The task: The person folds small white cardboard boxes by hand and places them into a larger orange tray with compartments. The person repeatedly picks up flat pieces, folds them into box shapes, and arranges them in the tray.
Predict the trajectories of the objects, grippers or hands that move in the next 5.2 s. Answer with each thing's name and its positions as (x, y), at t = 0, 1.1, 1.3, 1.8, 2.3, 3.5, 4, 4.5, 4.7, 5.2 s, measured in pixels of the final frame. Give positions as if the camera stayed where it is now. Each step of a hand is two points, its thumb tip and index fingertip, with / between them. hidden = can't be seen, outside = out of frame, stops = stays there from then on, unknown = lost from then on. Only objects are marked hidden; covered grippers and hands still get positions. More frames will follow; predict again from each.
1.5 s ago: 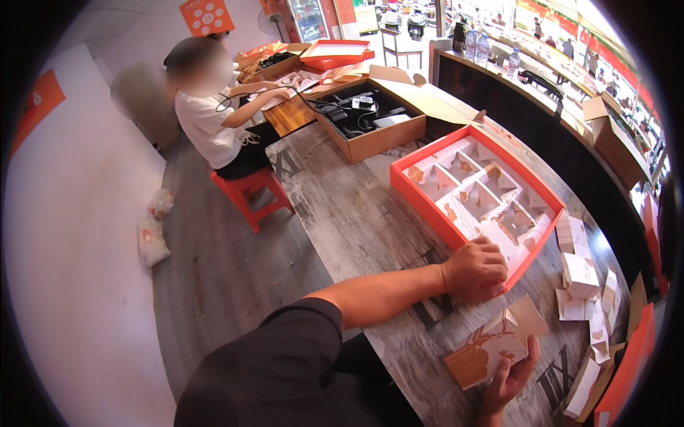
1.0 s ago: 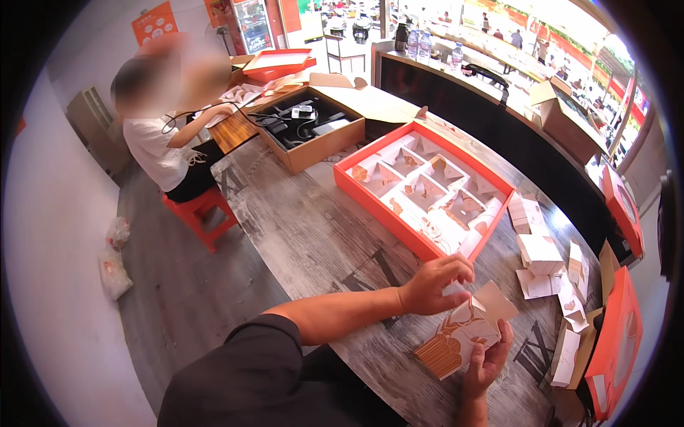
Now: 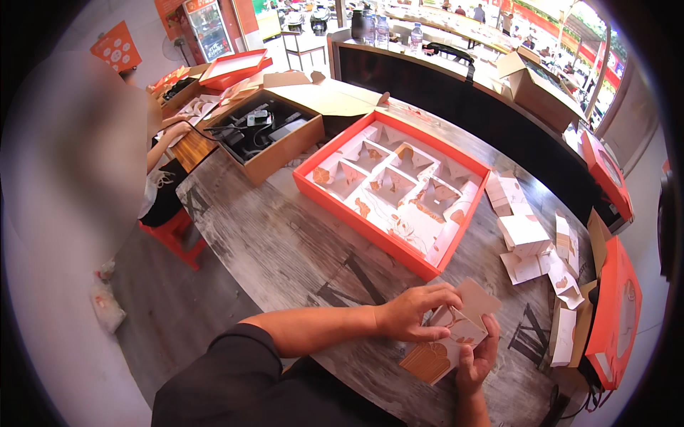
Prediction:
small white box with orange mooncake pattern: (449, 334) (455, 296) (449, 306) (450, 309) (441, 320) (442, 320) (440, 321) (435, 319) (436, 320) (452, 323)
left hand: (445, 335)/(462, 307) (439, 294)/(454, 259) (443, 291)/(454, 268) (451, 289)/(454, 265) (458, 301)/(457, 278) (458, 293)/(467, 275) (455, 287)/(460, 282) (443, 282)/(453, 284) (443, 282)/(453, 284) (448, 288)/(463, 278)
right hand: (466, 349)/(486, 316) (471, 311)/(489, 281) (473, 307)/(484, 284) (481, 303)/(486, 285) (471, 308)/(476, 301) (479, 303)/(480, 300) (471, 306)/(476, 299) (460, 305)/(466, 297) (464, 303)/(466, 297) (484, 292)/(475, 294)

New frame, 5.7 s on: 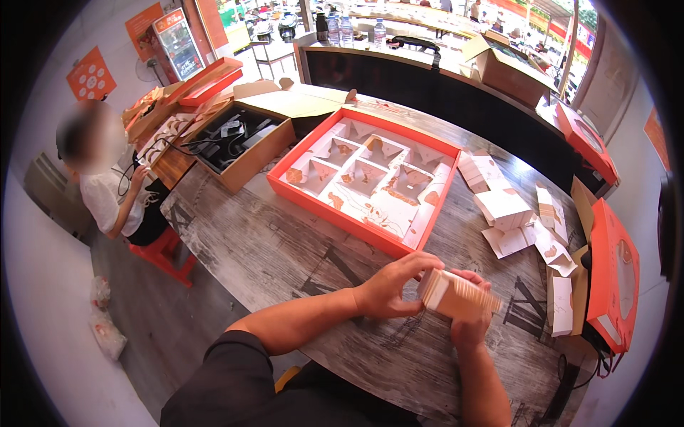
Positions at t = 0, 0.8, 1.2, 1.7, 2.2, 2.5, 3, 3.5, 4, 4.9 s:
small white box with orange mooncake pattern: (455, 296) (437, 295) (435, 297) (435, 297) (435, 301) (434, 301) (432, 302) (430, 299) (440, 295) (444, 294)
left hand: (427, 306)/(445, 266) (424, 294)/(429, 274) (429, 288)/(431, 272) (427, 282)/(438, 257) (437, 292)/(441, 266) (436, 296)/(442, 267) (431, 289)/(438, 275) (426, 290)/(432, 274) (434, 301)/(432, 280) (430, 300)/(428, 283)
right hand: (490, 284)/(465, 273) (454, 302)/(458, 280) (453, 297)/(468, 280) (455, 301)/(471, 275) (463, 297)/(463, 288) (465, 297)/(465, 291) (459, 301)/(460, 295) (449, 309)/(457, 297) (456, 304)/(460, 299) (439, 310)/(464, 270)

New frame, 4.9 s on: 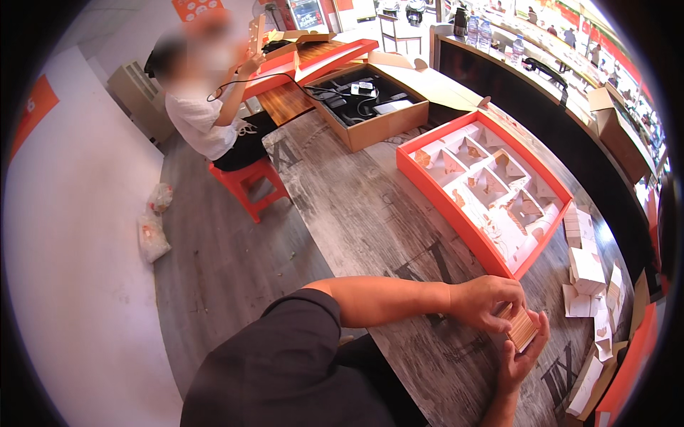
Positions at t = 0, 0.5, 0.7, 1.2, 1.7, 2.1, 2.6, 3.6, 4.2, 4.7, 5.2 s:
small white box with orange mooncake pattern: (517, 329) (512, 333) (515, 331) (523, 315) (515, 324) (545, 233) (530, 202) (521, 212) (522, 217) (526, 219) (527, 214)
left hand: (504, 329)/(510, 312) (493, 332)/(522, 309) (484, 343)/(532, 301) (494, 333)/(536, 281) (489, 334)/(520, 313) (524, 250)/(535, 219) (521, 216)/(547, 187) (508, 221)/(539, 207) (530, 240)/(541, 204) (533, 240)/(540, 212) (537, 243)/(543, 210)
right hand: (507, 342)/(540, 314) (494, 346)/(523, 335) (494, 347)/(518, 344) (496, 341)/(554, 314) (498, 343)/(540, 322) (483, 341)/(520, 315) (478, 340)/(507, 311) (473, 341)/(500, 311) (475, 340)/(500, 310) (478, 340)/(502, 311) (481, 341)/(503, 312)

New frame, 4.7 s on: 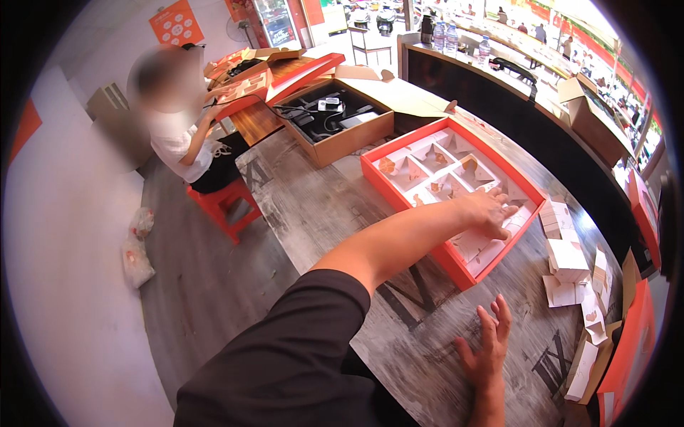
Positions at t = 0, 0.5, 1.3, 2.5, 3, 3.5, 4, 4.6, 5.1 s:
partly opened white carton: (568, 259) (568, 259) (568, 259) (568, 259) (574, 283) stops
left hand: (507, 237)/(514, 208) (511, 239)/(516, 206) (508, 239)/(512, 208) (557, 274)/(563, 231) (562, 304)/(563, 264) (556, 310)/(571, 296) (530, 338)/(547, 320) (554, 398)/(581, 372) (563, 381)/(561, 378)
right hand: (459, 340)/(480, 309) (463, 340)/(482, 310) (461, 337)/(482, 309) (455, 335)/(474, 308) (451, 332)/(471, 305) (450, 331)/(469, 306) (450, 332)/(466, 301) (452, 334)/(476, 305) (459, 317)/(464, 298)

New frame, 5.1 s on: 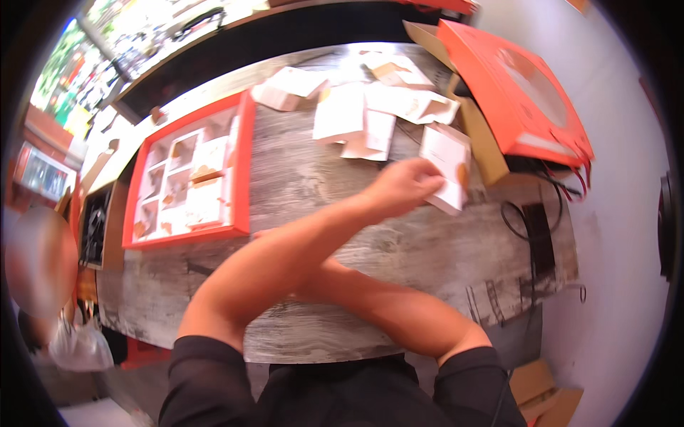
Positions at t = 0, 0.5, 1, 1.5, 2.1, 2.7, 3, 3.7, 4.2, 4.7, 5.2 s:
small white carton with plain back: (287, 89) (287, 89) (287, 89) (287, 89) (247, 93) (243, 227) (253, 240) (276, 229) (272, 240) (271, 257) (272, 269)
flat white carton with orange half-circle: (445, 168) (418, 165) (421, 180) stops
left hand: (443, 183)/(441, 180) (393, 177)/(395, 177) (388, 178)/(400, 170) (298, 121)/(306, 109) (234, 106)/(214, 78) (203, 223)/(207, 193) (205, 259)/(211, 200) (241, 248)/(235, 200) (244, 249)/(242, 217) (250, 257)/(247, 236) (240, 250)/(236, 227)
right hand: (256, 267)/(249, 248) (270, 278)/(261, 266) (274, 281)/(255, 256) (279, 281)/(260, 255) (279, 272)/(258, 247) (281, 242)/(290, 184) (273, 256)/(280, 195) (285, 231)/(297, 175) (299, 238)/(290, 188) (292, 243)/(288, 223) (289, 242)/(292, 212)

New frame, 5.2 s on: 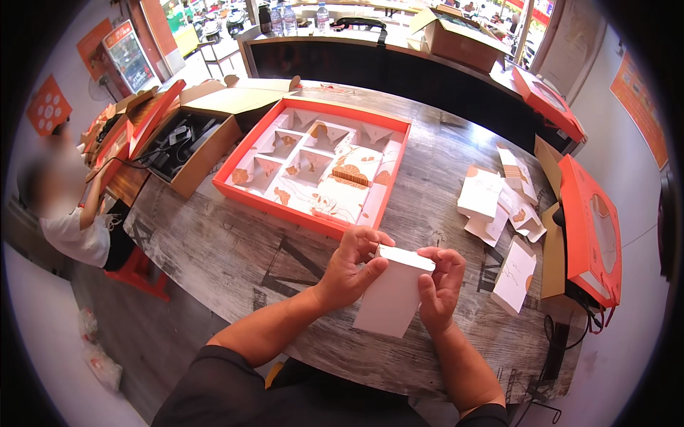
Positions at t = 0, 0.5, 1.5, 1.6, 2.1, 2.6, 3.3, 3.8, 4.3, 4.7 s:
small white carton with plain back: (393, 290) (390, 291) (388, 290) (387, 291) (390, 289) (390, 296) (399, 302) (410, 300) (419, 268) (411, 257)
left hand: (384, 262)/(384, 240) (397, 274)/(396, 242) (395, 269)/(398, 241) (394, 268)/(397, 242) (384, 258)/(388, 244) (377, 257)/(390, 255) (397, 281)/(409, 258) (392, 283)/(410, 251) (391, 283)/(394, 237) (390, 267)/(391, 224)
right hand: (424, 277)/(433, 254) (420, 272)/(424, 267) (423, 270)/(425, 266) (422, 272)/(424, 266) (407, 280)/(419, 259) (404, 282)/(414, 263) (424, 270)/(420, 260) (432, 263)/(425, 258) (459, 256)/(428, 240) (427, 274)/(443, 231)

